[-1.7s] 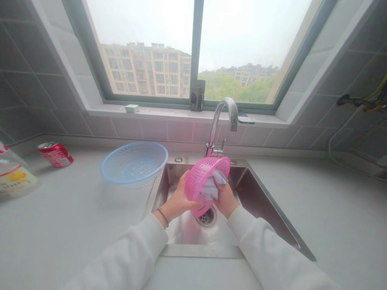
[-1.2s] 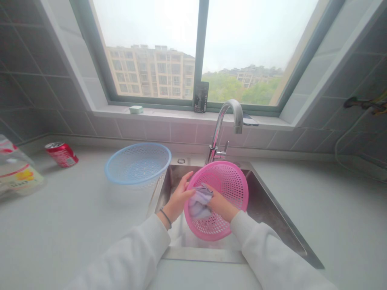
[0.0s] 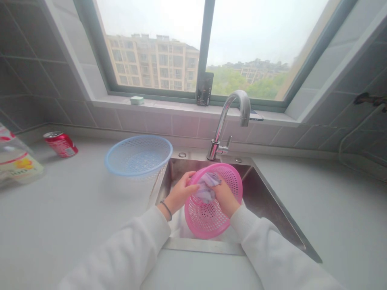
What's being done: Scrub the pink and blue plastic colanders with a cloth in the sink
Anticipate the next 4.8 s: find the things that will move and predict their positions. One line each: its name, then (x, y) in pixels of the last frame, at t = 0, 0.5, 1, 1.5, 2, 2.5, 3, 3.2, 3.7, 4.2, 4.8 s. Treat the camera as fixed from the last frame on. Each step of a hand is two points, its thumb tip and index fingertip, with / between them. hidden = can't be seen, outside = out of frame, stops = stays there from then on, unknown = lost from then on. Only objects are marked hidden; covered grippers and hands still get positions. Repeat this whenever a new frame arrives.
pale lavender cloth: (207, 187) (208, 186) (207, 187) (203, 190) (200, 207) (205, 188) (201, 196) (207, 187) (205, 189) (209, 182) (206, 187)
right hand: (206, 180)/(206, 175) (206, 178)/(207, 173) (203, 181)/(201, 175) (203, 184)/(201, 175) (193, 200)/(189, 193) (204, 181)/(202, 175) (199, 190)/(196, 182) (206, 179)/(204, 174) (204, 182)/(202, 176) (210, 175)/(208, 173) (207, 177)/(202, 174)

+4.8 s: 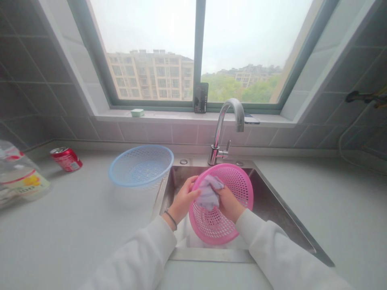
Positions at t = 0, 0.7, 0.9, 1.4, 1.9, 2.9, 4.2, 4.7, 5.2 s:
pale lavender cloth: (209, 193) (205, 200) (211, 187) (205, 216) (211, 187) (206, 200) (205, 199) (208, 191) (205, 217)
right hand: (209, 182)/(204, 180) (203, 191)/(201, 186) (212, 179)/(209, 178) (200, 210)/(197, 204) (209, 183)/(206, 180) (202, 194)/(200, 186) (203, 191)/(202, 185) (209, 183)/(207, 180) (198, 210)/(195, 207)

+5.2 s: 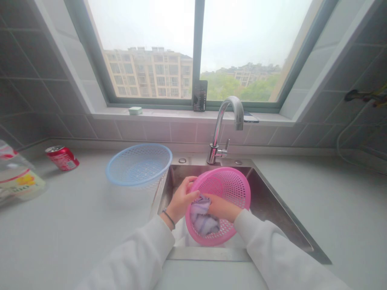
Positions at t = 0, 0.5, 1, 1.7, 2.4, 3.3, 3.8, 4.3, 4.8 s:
pale lavender cloth: (203, 216) (203, 212) (210, 188) (203, 200) hidden (207, 190) (203, 214) (205, 195) (203, 204)
right hand: (196, 209)/(193, 206) (196, 203)/(193, 198) (210, 178)/(207, 176) (201, 190)/(199, 185) unknown

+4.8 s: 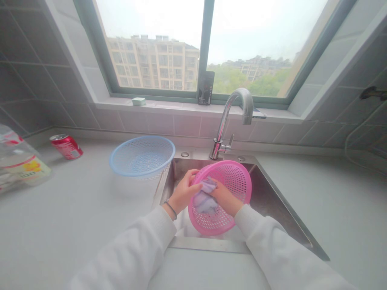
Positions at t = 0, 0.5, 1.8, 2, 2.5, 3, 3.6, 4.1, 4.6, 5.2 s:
pale lavender cloth: (205, 197) (204, 199) (204, 209) (203, 204) (208, 188) (205, 205) (207, 193) (205, 199) (213, 183) (204, 201)
right hand: (201, 187)/(200, 182) (200, 188)/(196, 182) (196, 202)/(193, 197) (198, 195)/(195, 189) (206, 181)/(206, 177) (199, 195)/(196, 189) (203, 185)/(203, 180) (200, 192)/(198, 185) (214, 173)/(214, 171) (199, 197)/(196, 186)

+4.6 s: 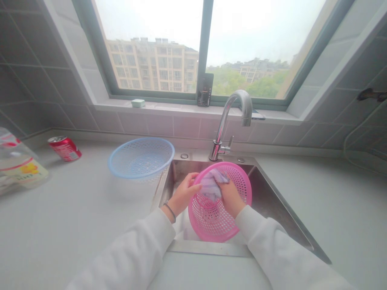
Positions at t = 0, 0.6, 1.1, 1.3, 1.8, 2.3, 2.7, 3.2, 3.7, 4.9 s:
pale lavender cloth: (212, 184) (203, 203) (214, 182) (215, 181) (203, 203) (214, 180) (204, 200) (209, 188) stops
right hand: (213, 175)/(213, 172) (198, 199)/(195, 188) (216, 173)/(217, 171) (217, 172)/(216, 172) (199, 195)/(197, 186) (215, 174)/(213, 171) (199, 193)/(199, 185) (209, 179)/(209, 174) (207, 180)/(208, 176) (205, 184)/(207, 179)

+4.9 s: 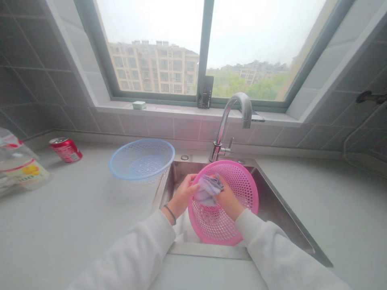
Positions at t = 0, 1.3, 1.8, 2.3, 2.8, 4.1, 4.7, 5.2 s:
pale lavender cloth: (207, 190) (208, 193) (213, 186) (205, 197) (203, 198) (208, 188) (211, 185) (209, 188)
left hand: (202, 184)/(201, 179) (205, 187)/(201, 180) (204, 187)/(202, 180) (202, 184)/(200, 177) (195, 180)/(198, 174) (200, 184)/(205, 176) stops
right hand: (206, 186)/(208, 180) (205, 187)/(207, 182) (211, 181)/(213, 176) (203, 192)/(202, 186) (205, 196)/(198, 188) (210, 189)/(206, 179) (213, 183)/(212, 175) (208, 186)/(207, 180)

